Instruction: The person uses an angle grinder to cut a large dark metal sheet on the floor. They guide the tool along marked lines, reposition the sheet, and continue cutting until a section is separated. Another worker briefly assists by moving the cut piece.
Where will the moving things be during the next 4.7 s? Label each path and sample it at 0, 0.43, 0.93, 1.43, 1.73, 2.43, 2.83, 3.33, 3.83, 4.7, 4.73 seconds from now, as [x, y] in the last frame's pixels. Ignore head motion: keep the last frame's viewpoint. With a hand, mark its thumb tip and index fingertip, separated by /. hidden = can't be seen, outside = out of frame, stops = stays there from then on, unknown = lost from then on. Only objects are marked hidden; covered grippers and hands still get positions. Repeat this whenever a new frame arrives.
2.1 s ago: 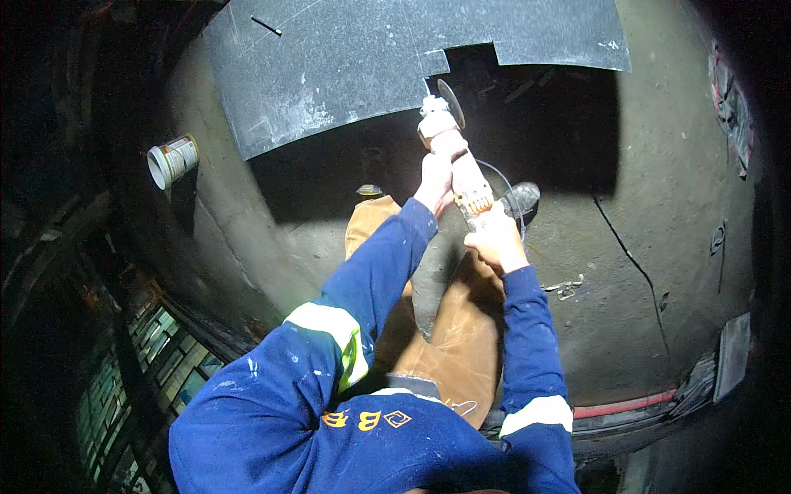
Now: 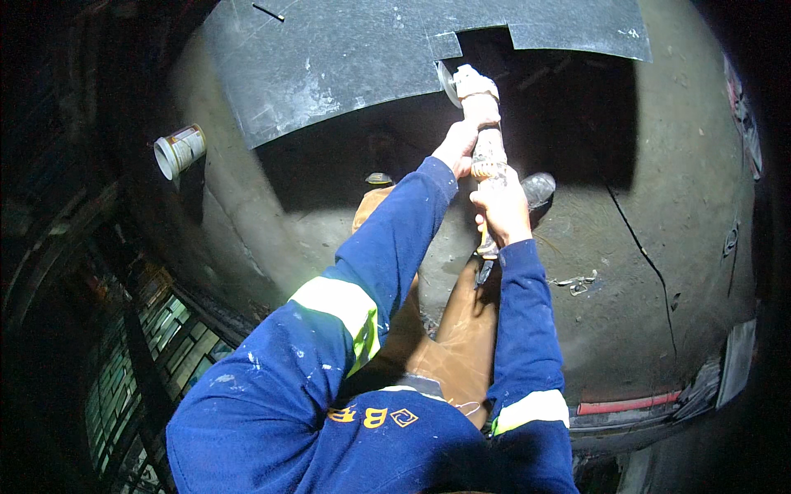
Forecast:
dusty orange angle grinder: [486, 136] [485, 132] [483, 129] [483, 131] [481, 129] [486, 133] [482, 130] [484, 131] [501, 144] [318, 270] [304, 276]
left hand: [495, 116]/[495, 124] [493, 115]/[492, 122] [490, 111]/[490, 119] [491, 111]/[490, 120] [489, 107]/[487, 117] [492, 106]/[492, 118] [488, 104]/[487, 114] [492, 105]/[488, 114] [512, 120]/[507, 129] [313, 246]/[332, 250] [295, 250]/[313, 253]
right hand: [473, 196]/[489, 170] [472, 192]/[489, 165] [470, 189]/[487, 163] [469, 187]/[486, 166] [470, 184]/[486, 163] [479, 189]/[490, 165] [476, 188]/[488, 163] [476, 184]/[488, 162] [486, 198]/[499, 178] [345, 347]/[361, 302] [335, 350]/[344, 308]

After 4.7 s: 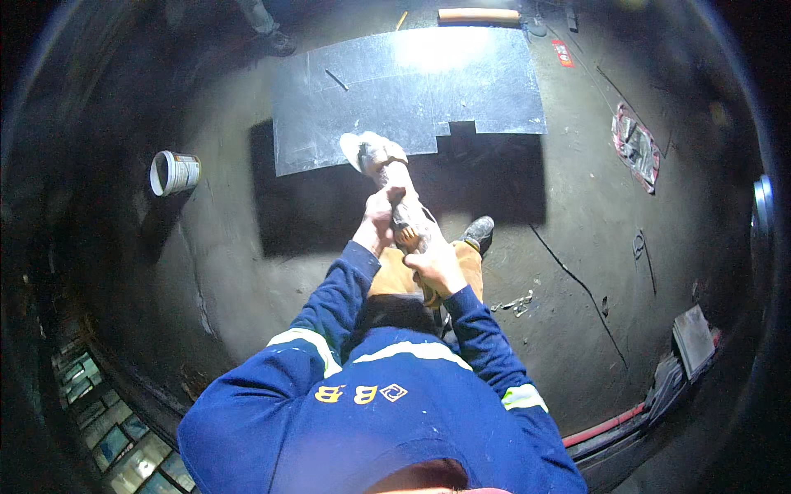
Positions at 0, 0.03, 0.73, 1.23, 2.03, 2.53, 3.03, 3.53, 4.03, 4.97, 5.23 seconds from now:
dusty orange angle grinder: [400, 200] [396, 198] [251, 207] [242, 208] [173, 242] [149, 213] [150, 185] [171, 179] [229, 210] [198, 183] [212, 191]
left hand: [401, 186]/[409, 191] [394, 183]/[403, 187] [232, 202]/[261, 187] [226, 210]/[253, 190] [161, 246]/[178, 224] [135, 223]/[156, 199] [135, 177]/[161, 169] [169, 162]/[176, 165] [231, 196]/[225, 187] [200, 173]/[199, 171] [215, 180]/[212, 173]
right hand: [408, 258]/[420, 225] [403, 257]/[415, 221] [290, 277]/[290, 221] [299, 276]/[291, 223] [199, 281]/[206, 265] [187, 263]/[186, 251] [173, 231]/[176, 214] [174, 223]/[183, 215] [230, 242]/[232, 234] [200, 226]/[207, 214] [208, 231]/[213, 222]

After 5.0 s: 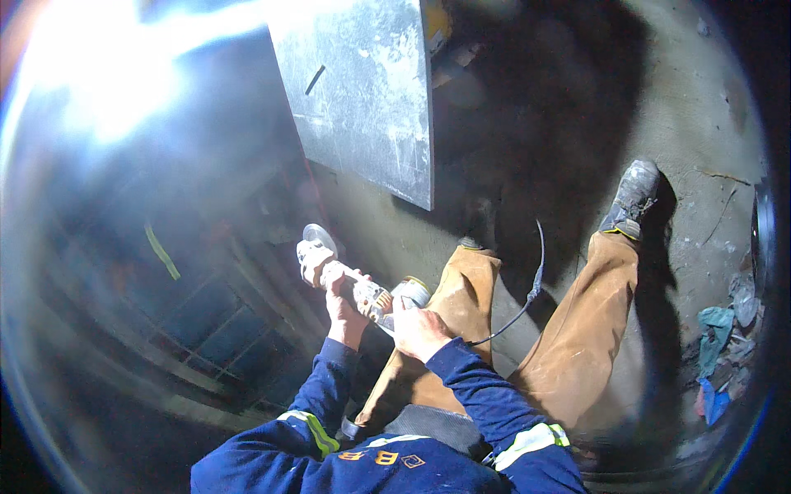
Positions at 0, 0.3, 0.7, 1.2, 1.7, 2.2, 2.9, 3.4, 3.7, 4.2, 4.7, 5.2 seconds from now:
dusty orange angle grinder: [350, 283] [356, 279] [356, 281] [365, 282] [339, 270] [312, 263] [339, 253] [313, 162] [309, 134] [314, 129] stops
left hand: [338, 273]/[349, 269] [338, 267]/[345, 260] [337, 265]/[345, 254] [356, 273]/[367, 264] [320, 271]/[339, 253] [285, 271]/[302, 241] [312, 240]/[328, 226] [290, 156]/[306, 145] [292, 128]/[304, 119] [296, 122]/[309, 114] stops
right hand: [401, 325]/[403, 302] [408, 325]/[409, 307] [414, 324]/[414, 301] [400, 326]/[419, 281] [357, 335]/[372, 327] [339, 329]/[354, 299] [374, 327]/[379, 282] [333, 196]/[339, 170] [323, 162]/[329, 140] [329, 157]/[338, 135] stops

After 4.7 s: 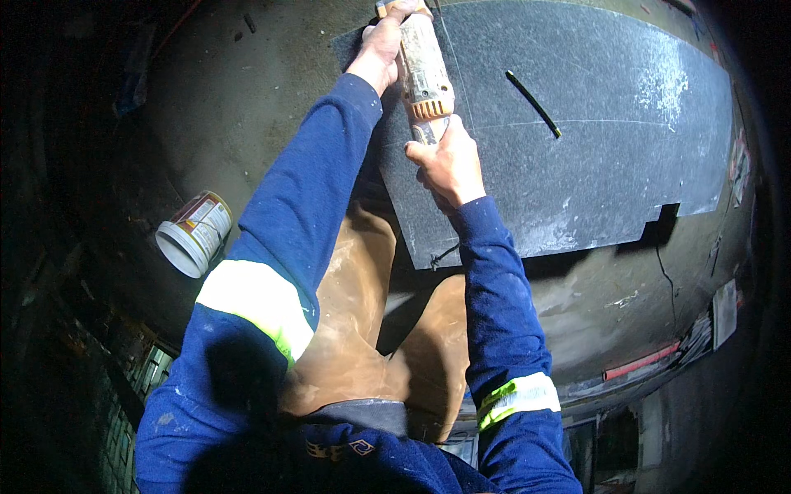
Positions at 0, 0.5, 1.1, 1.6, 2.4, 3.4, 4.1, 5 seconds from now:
dusty orange angle grinder: [423, 67] [422, 66] [422, 63] [425, 64] [426, 64] [431, 68] [434, 70] [435, 78]
left hand: [407, 2]/[421, 20] outside/[418, 20] [406, 1]/[418, 17] [410, 2]/[423, 18] outside/[422, 16] [415, 9]/[429, 22] [426, 11]/[434, 24] [435, 17]/[439, 33]

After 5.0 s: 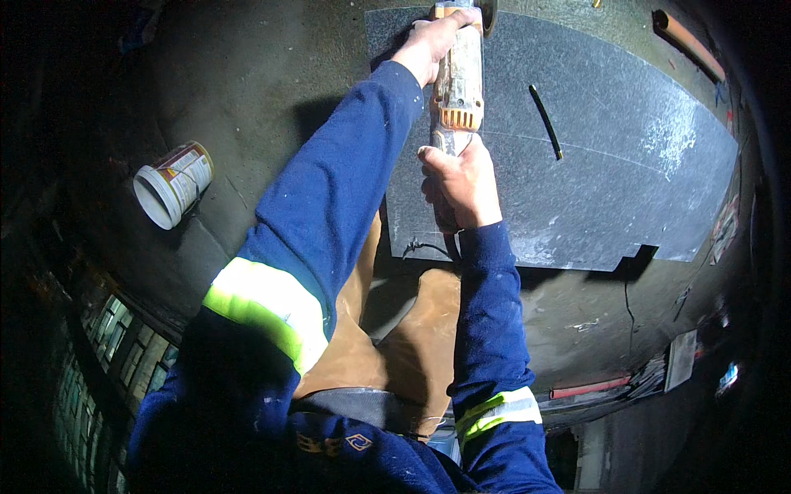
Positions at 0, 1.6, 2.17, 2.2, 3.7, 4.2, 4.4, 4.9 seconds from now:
dusty orange angle grinder: [460, 77] [468, 60] [465, 84] [462, 83] [468, 71] [465, 82] [466, 68] [465, 98]
left hand: [476, 17]/[473, 32] [470, 2]/[479, 19] [467, 26]/[474, 40] [462, 24]/[472, 38] [469, 11]/[479, 27] [463, 22]/[476, 38] [464, 11]/[476, 26] [477, 36]/[476, 52]
right hand: [424, 151]/[443, 139] [436, 130]/[451, 125] [431, 158]/[446, 151] [430, 154]/[444, 149] [437, 140]/[450, 138] [432, 158]/[449, 145] [437, 136]/[448, 133] [436, 168]/[452, 161]

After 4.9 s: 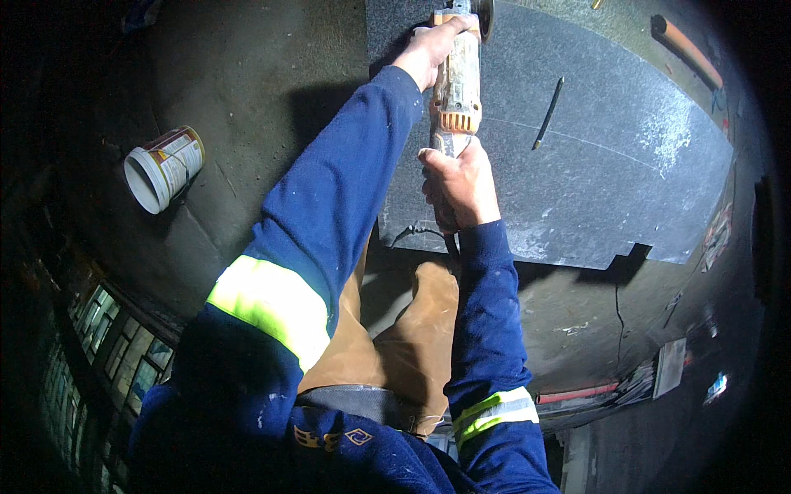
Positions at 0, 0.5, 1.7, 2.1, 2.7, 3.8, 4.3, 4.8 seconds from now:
dusty orange angle grinder: [457, 80] [461, 57] [465, 67] [463, 76] [461, 78] [458, 87] [462, 74] [458, 91]
left hand: [472, 20]/[471, 38] [466, 4]/[475, 20] [469, 11]/[478, 27] [472, 18]/[474, 34] [473, 22]/[472, 37] [471, 30]/[470, 45] [472, 19]/[470, 32] [471, 33]/[469, 49]
right hand: [425, 150]/[442, 144] [427, 124]/[438, 123] [430, 135]/[443, 131] [429, 145]/[443, 142] [429, 148]/[442, 147] [425, 158]/[440, 158] [427, 144]/[444, 136] [422, 165]/[441, 155]

